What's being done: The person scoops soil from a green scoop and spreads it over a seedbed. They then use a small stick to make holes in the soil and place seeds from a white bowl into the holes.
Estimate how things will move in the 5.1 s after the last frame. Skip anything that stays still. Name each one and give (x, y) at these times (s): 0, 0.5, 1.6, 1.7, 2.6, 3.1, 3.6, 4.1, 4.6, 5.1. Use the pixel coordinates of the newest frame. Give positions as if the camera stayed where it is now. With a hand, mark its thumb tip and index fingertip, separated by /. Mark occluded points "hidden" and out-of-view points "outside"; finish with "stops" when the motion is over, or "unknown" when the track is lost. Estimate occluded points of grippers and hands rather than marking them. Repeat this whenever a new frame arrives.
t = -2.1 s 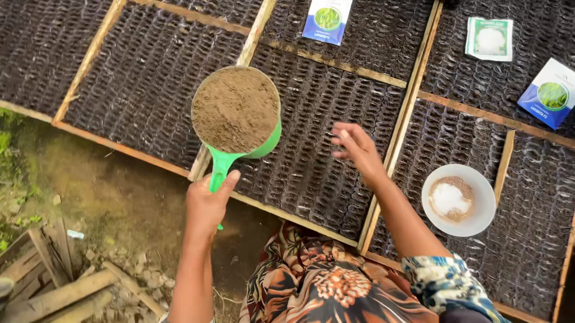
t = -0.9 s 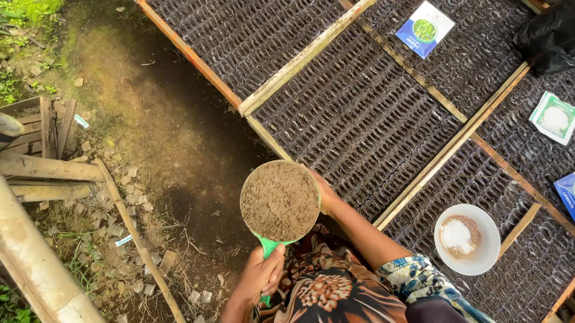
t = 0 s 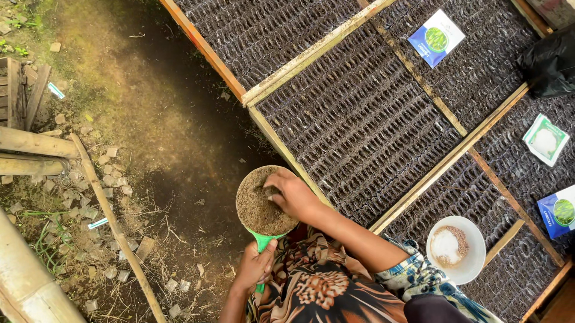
green scoop filled with soil: (267, 206) (269, 210) (274, 204) (276, 205) (279, 208) (281, 210) (280, 216) (287, 211) stops
left hand: (276, 240)/(268, 266) (278, 245)/(273, 271) (280, 243)/(275, 270) (282, 242)/(275, 264) (284, 246)/(279, 266) (290, 249)/(284, 265) (286, 255)/(278, 274) (292, 251)/(283, 270) stops
right hand: (275, 198)/(268, 193) (362, 111)/(359, 105) (423, 63)/(416, 53) (380, 94)/(375, 86) (422, 67)/(419, 57) (288, 219)/(289, 199) (376, 127)/(373, 113) (307, 210)/(300, 202) (431, 86)/(427, 72) (300, 222)/(302, 200)

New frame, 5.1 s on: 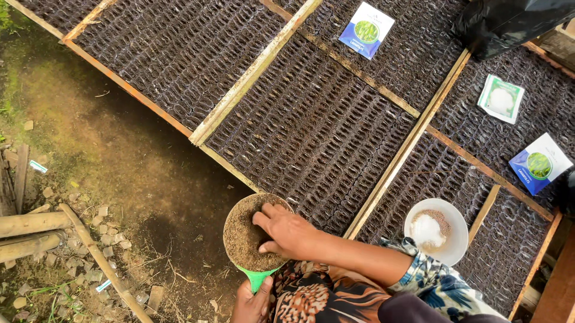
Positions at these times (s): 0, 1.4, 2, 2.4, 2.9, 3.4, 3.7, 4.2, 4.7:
green scoop filled with soil: (257, 236) (257, 251) (252, 251) (250, 251) (250, 243) (253, 238) (257, 230) (255, 230) (250, 239)
left hand: (271, 277)/(266, 298) (266, 291)/(261, 306) (262, 292)/(257, 304) (257, 293)/(250, 308) (259, 285)/(250, 301) (260, 283)/(252, 305) (267, 274)/(258, 297) (265, 274)/(262, 294) (264, 283)/(259, 314)
right hand: (261, 250)/(260, 227) (266, 238)/(263, 241) (248, 269)/(251, 246) (279, 197)/(270, 196) (247, 262)/(250, 241) (345, 127)/(339, 118) (293, 200)/(265, 195) (301, 169)/(292, 171) (386, 76)/(379, 68)

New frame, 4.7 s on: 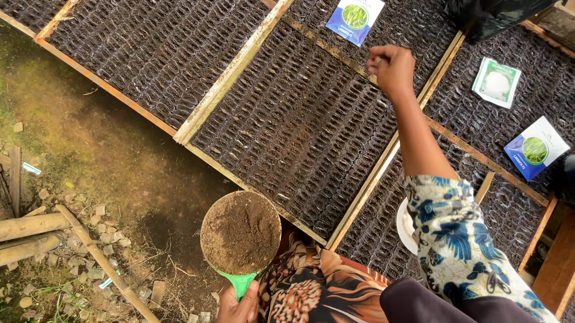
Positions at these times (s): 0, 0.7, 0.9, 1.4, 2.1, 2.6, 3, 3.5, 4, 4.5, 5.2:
green scoop filled with soil: (241, 237) (251, 238) (247, 242) (246, 249) (261, 258) (259, 257) (251, 252) (250, 239) (248, 229) (248, 226) (252, 225)
left hand: (256, 281)/(252, 311) (263, 283)/(260, 302) (263, 286)/(259, 306) (264, 292)/(260, 311) (277, 302)/(265, 311) (267, 303)/(256, 311) (255, 299)/(258, 298) (253, 288)/(256, 286) (253, 278)/(243, 295) (251, 277)/(259, 270) (254, 274)/(260, 273)
right hand: (375, 63)/(368, 55) (277, 192)/(273, 199) (336, 108)/(328, 103) (351, 83)/(344, 77) (275, 268)/(265, 266) (289, 221)/(281, 214) (268, 233)/(266, 236) (279, 201)/(271, 206) (317, 161)/(302, 159) (322, 138)/(308, 134) (335, 118)/(327, 115)

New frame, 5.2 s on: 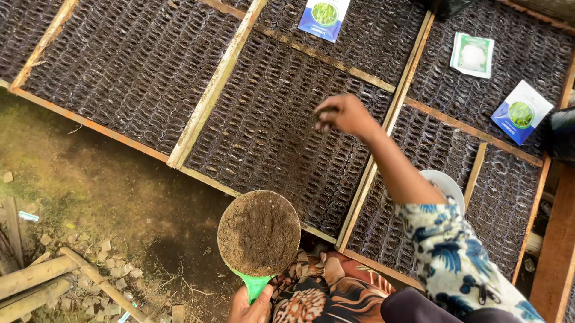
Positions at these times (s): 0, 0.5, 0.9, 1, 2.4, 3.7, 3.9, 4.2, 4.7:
green scoop filled with soil: (259, 237) (259, 241) (258, 241) (256, 243) (268, 236) (289, 195) (286, 193) (287, 191) (299, 186)
left hand: (269, 285)/(274, 283) (269, 286)/(266, 302) (268, 287)/(261, 315) (265, 285)/(260, 317) (274, 282)/(265, 302) (296, 240)/(287, 260) (294, 237)/(288, 250) (296, 235)/(288, 251) (305, 229)/(301, 240)
right hand: (322, 118)/(313, 117) (345, 98)/(340, 97) (337, 122)/(327, 124) (339, 111)/(329, 109) (265, 257)/(268, 229) (324, 159)/(319, 166) (372, 100)/(362, 94) (390, 70)/(384, 63) (308, 183)/(308, 183)

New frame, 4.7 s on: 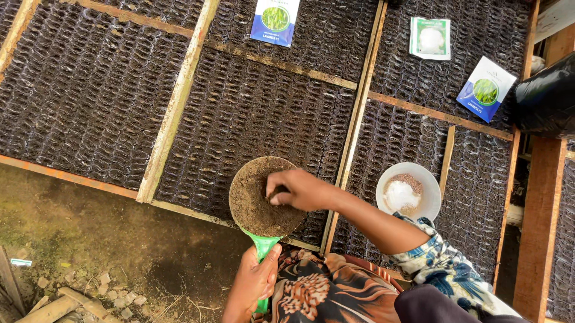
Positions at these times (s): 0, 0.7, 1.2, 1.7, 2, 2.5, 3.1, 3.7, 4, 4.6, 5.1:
green scoop filled with soil: (268, 203) (262, 222) (254, 259) (249, 263) (249, 262) (250, 265) (250, 266) stops
left hand: (279, 246)/(277, 257) (276, 268)/(270, 283) (267, 308)/(268, 320) (265, 310)/outside (263, 310)/outside (268, 307)/outside (272, 310)/outside (269, 312)/outside stops
right hand: (272, 202)/(272, 202) (262, 219)/(261, 207) (317, 171)/(305, 172) (247, 291)/(249, 260) (270, 228)/(269, 235) (353, 69)/(347, 68) (321, 190)/(308, 196) (281, 240)/(277, 244) (338, 169)/(326, 158) (273, 268)/(273, 265) (305, 246)/(280, 251)

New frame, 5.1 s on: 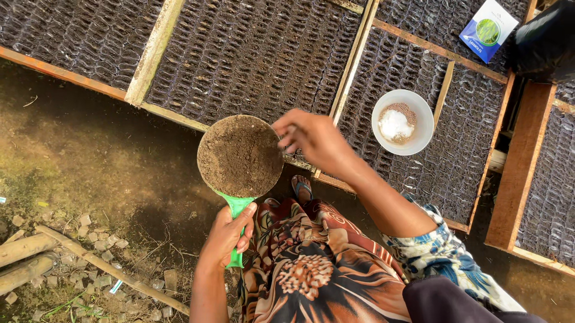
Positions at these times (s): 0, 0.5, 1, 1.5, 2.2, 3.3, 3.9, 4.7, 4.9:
green scoop filled with soil: (240, 164) (239, 163) (237, 161) (243, 153) (276, 127) (281, 109) (277, 116) (275, 156) (283, 165)
small thin stick: hidden hidden hidden hidden hidden hidden hidden (415, 133) (435, 150)
left hand: (255, 205)/(248, 230) (253, 202)/(252, 224) (252, 203)/(244, 225) (257, 198)/(249, 223) (286, 172)/(284, 178) (294, 152)/(287, 165) (290, 160)/(288, 170) (282, 207)/(268, 232) (289, 215)/(275, 238)
right hand: (300, 133)/(275, 133) (288, 144)/(286, 148) (229, 167)/(233, 146) (332, 105)/(316, 108) (272, 137)/(276, 123) (281, 116)/(281, 101) outside (418, 138)/(415, 134) (435, 149)/(435, 153)

